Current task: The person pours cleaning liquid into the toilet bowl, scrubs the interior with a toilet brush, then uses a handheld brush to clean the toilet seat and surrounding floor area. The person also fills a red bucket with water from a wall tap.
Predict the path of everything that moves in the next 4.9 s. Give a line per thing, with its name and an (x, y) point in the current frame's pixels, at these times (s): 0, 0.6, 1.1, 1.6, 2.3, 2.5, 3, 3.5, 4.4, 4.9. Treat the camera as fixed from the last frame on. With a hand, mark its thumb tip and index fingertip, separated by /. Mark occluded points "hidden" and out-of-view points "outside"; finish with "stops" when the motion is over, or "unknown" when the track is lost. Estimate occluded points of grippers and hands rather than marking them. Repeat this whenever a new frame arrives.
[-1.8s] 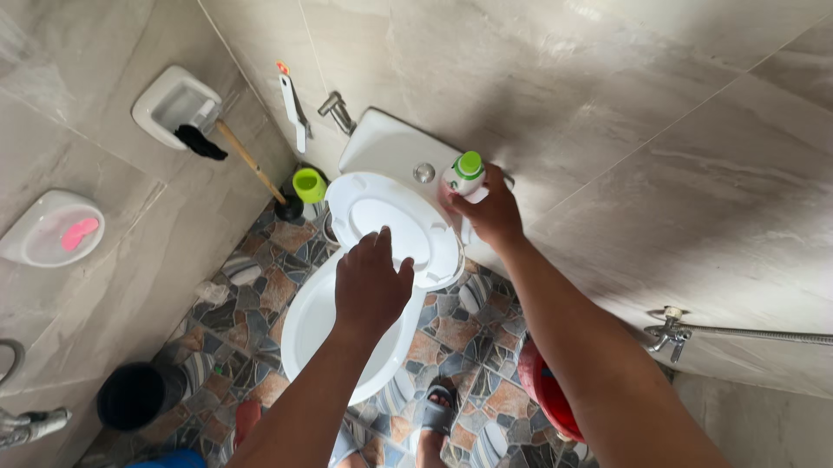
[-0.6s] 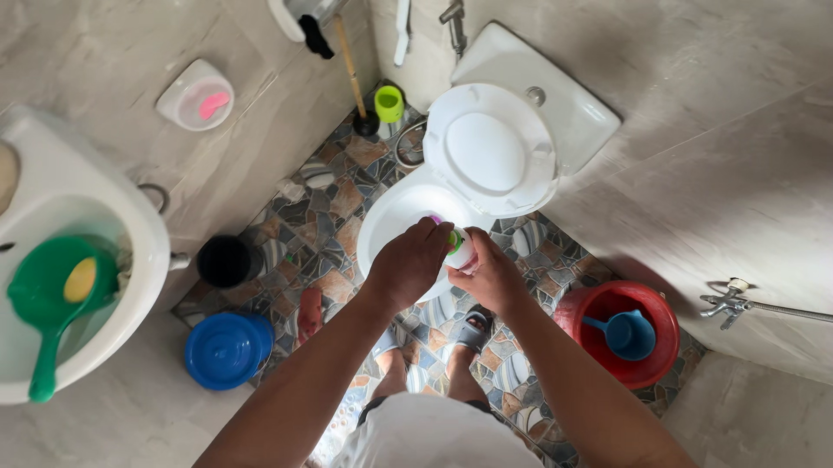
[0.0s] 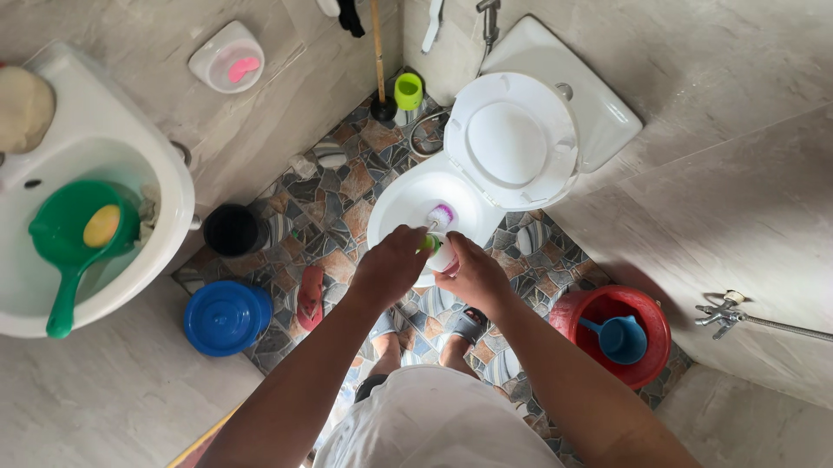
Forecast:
white and pink cleaner bottle: (442, 256) (429, 249) (435, 243) (439, 220) (378, 209) (375, 202) (385, 190) (420, 169) (528, 167) (487, 227)
green bottle cap: (428, 242) (409, 241) (404, 220) (367, 216) (292, 266) (294, 269) (313, 237) (346, 192) (396, 189) (387, 199)
left hand: (433, 253)/(423, 232) (410, 247)/(417, 220) (410, 229)/(402, 212) (370, 224)/(366, 207) (295, 273)/(284, 254) (298, 275)/(287, 255) (315, 244)/(302, 223) (345, 199)/(336, 178) (395, 192)/(388, 172) (387, 209)/(381, 194)
right hand: (437, 273)/(447, 237) (428, 270)/(437, 226) (433, 263)/(442, 218) (441, 246)/(450, 206) (392, 236)/(387, 195) (391, 229)/(386, 190) (399, 220)/(405, 184) (433, 195)/(437, 161) (523, 189)/(540, 154) (493, 251)/(497, 220)

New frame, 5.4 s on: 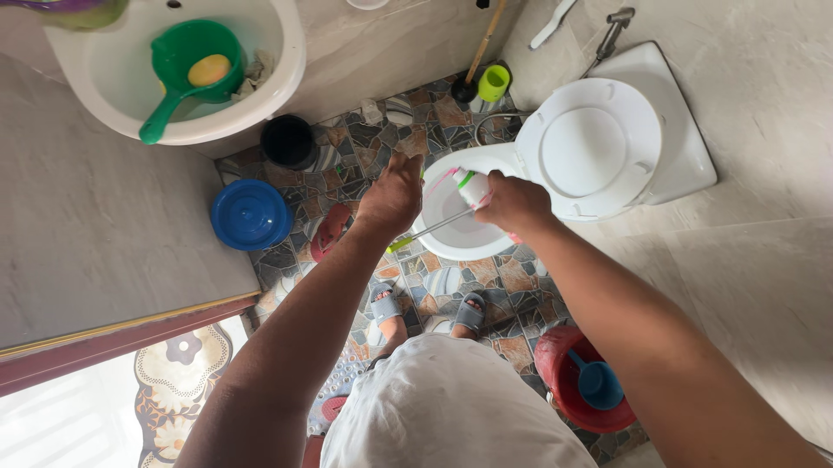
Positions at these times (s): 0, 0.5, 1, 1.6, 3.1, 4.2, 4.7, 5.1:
white and pink cleaner bottle: (480, 194) (545, 155) (575, 207) (567, 243) (699, 227) (796, 198) outside outside
green bottle cap: (422, 179) (419, 171) (489, 195) (581, 226) (744, 200) outside outside outside
left hand: (421, 183)/(417, 162) (421, 180)/(417, 162) (478, 193)/(479, 174) (544, 223)/(548, 214) (671, 217)/(671, 201) (778, 191)/(767, 178) outside (816, 150)/(819, 127)
right hand: (480, 217)/(494, 195) (534, 171)/(558, 145) (560, 223)/(581, 206) (532, 252)/(559, 220) (635, 235)/(674, 203) (711, 209)/(759, 177) (766, 160)/(816, 138) (767, 136)/(814, 116)

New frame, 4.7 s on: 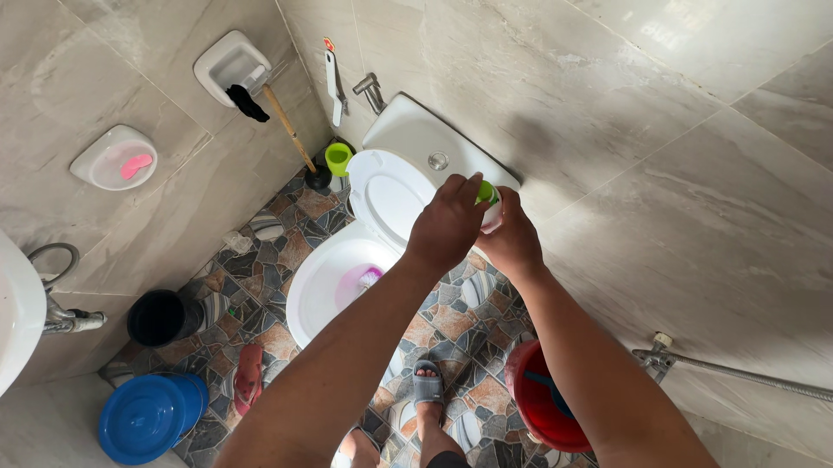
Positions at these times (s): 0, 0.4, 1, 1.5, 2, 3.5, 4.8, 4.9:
white and pink cleaner bottle: (489, 212) (475, 187) (487, 182) (481, 184) (479, 190) (494, 193) stops
green bottle cap: (484, 191) (479, 167) (493, 162) (488, 162) (488, 168) (503, 177) stops
left hand: (485, 210)/(479, 185) (464, 225)/(460, 201) (447, 235)/(433, 210) (368, 220)/(351, 199) (383, 242)/(366, 221) (539, 335)/(533, 305) (636, 379)/(633, 348) (637, 378)/(634, 349)
right hand: (462, 230)/(493, 193) (462, 201)/(488, 171) (468, 193)/(501, 164) (461, 200)/(497, 160) (463, 211)/(496, 178) (663, 382)/(669, 385) (674, 369)/(678, 375) (678, 370)/(682, 375)

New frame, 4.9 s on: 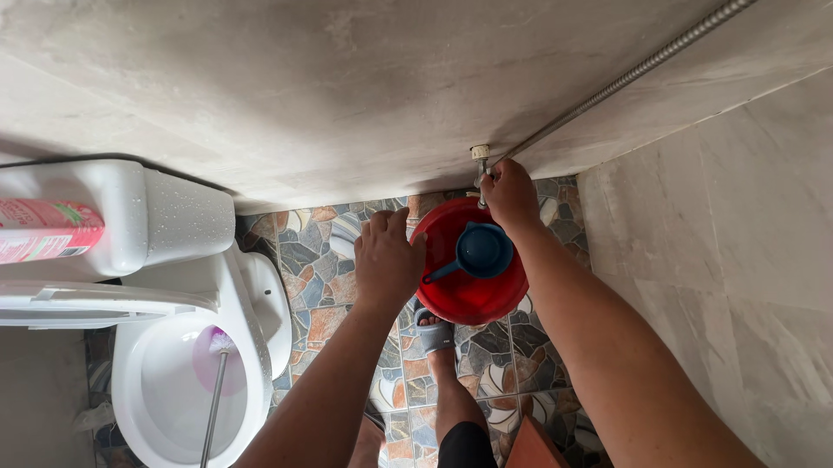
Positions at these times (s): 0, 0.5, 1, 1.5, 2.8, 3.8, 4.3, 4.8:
long toilet brush with green grip: (213, 411) (213, 411) (213, 411) (213, 411) (213, 411) (213, 411) (213, 411) (240, 436)
left hand: (422, 236)/(403, 209) (426, 236)/(406, 208) (430, 233)/(411, 205) (430, 234)/(410, 206) (272, 338)/(241, 321) outside outside outside
right hand: (484, 175)/(495, 174) (485, 174)/(492, 168) (480, 174)/(486, 165) (482, 171)/(492, 167) (335, 303)/(330, 272) outside/(173, 448) (189, 467)/(179, 441) (196, 466)/(189, 438)

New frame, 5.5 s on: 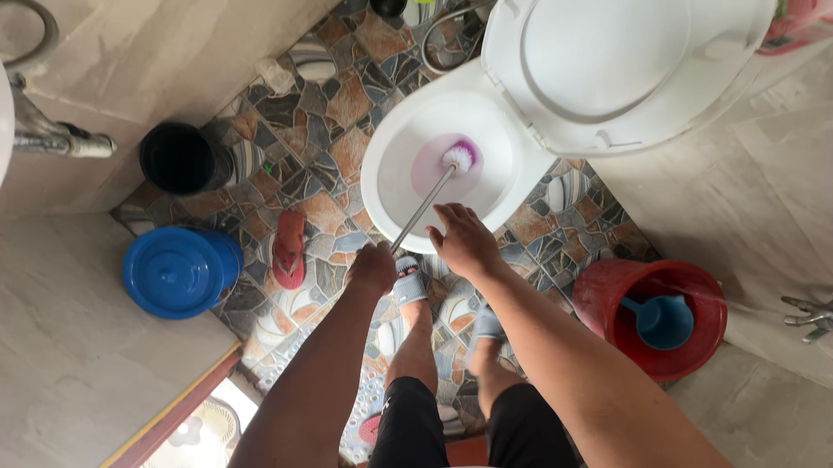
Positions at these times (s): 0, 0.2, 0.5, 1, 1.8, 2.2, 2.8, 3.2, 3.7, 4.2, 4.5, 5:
long toilet brush with green grip: (411, 224) (411, 228) (403, 225) (425, 215) (443, 211) (407, 268) (398, 246) (426, 196) (466, 165) (491, 182) (521, 226) (510, 195)
left hand: (388, 267)/(381, 252) (401, 270)/(392, 259) (396, 258)/(398, 264) (390, 284)/(391, 269) (391, 280)/(385, 250) (389, 279)/(385, 239) (385, 281)/(378, 240) (380, 282)/(379, 242) (385, 273)/(380, 234) (393, 264)/(379, 220) stops
right hand: (431, 230)/(440, 205) (422, 239)/(430, 216) (393, 254)/(398, 243) (422, 246)/(419, 237) (437, 250)/(437, 247) (409, 311)/(412, 289) (404, 300)/(413, 271) (433, 247)/(436, 220) (462, 205)/(462, 201) (497, 238)/(505, 217) (528, 283)/(534, 255) (520, 242)/(525, 218)

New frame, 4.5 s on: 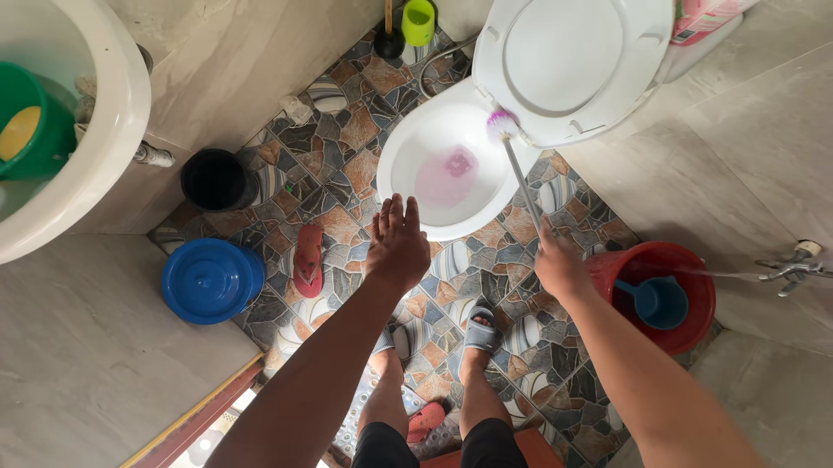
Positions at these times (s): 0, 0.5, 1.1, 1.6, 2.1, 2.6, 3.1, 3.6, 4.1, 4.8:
long toilet brush with green grip: (531, 205) (520, 178) (560, 248) (545, 244) (502, 287) (508, 256) (498, 239) (516, 235) (488, 238) (479, 248)
left hand: (421, 233)/(407, 198) (419, 232)/(406, 199) (454, 239)/(446, 205) (444, 240)/(435, 206) (440, 239)/(431, 205) (438, 247)/(423, 210) (459, 250)/(437, 213) (453, 251)/(433, 214) (425, 257)/(405, 224) (444, 270)/(443, 260)
right hand: (542, 251)/(545, 227) (531, 213)/(534, 194) (564, 303)/(571, 283) (554, 290)/(561, 267) (506, 345)/(516, 314) (510, 290)/(514, 284) (492, 263)/(486, 267) (519, 261)/(520, 259) (496, 261)/(497, 258) (489, 266)/(487, 259)

